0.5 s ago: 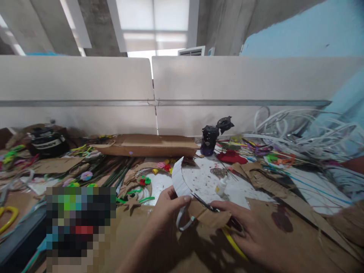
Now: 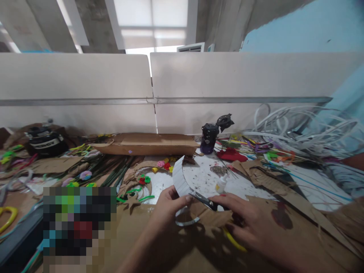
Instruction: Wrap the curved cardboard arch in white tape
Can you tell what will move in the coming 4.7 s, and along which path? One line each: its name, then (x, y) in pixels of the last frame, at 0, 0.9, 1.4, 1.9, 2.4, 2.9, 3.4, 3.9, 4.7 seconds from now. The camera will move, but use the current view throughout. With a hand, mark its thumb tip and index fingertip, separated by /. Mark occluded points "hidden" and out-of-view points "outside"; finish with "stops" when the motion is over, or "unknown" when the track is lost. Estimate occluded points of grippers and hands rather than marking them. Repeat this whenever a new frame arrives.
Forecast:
curved cardboard arch partly wrapped in white tape: (191, 202) (192, 198) (188, 197) (186, 193) (179, 182) (178, 180) (174, 193) (162, 192) (162, 196)
white tape roll: (187, 217) (187, 217) (187, 217) (187, 217) (188, 213) (191, 209) (192, 220) (188, 214) (185, 194)
scissors with red and yellow handles: (225, 218) (225, 219) (216, 220) (220, 220) stops
left hand: (194, 197)/(192, 189) (194, 194)/(192, 186) (190, 192)/(188, 184) (192, 195)/(188, 184) (177, 181)/(174, 183) (156, 171)/(144, 165) (177, 197)/(177, 197) (165, 194)/(163, 194) (168, 196)/(166, 193)
right hand: (229, 221)/(208, 201) (219, 214)/(208, 202) (217, 208)/(209, 208) (190, 195)/(193, 194) (198, 162)/(192, 160) (185, 171)/(188, 173) (176, 181)/(176, 178) (188, 200)/(177, 201) (189, 184)/(176, 182)

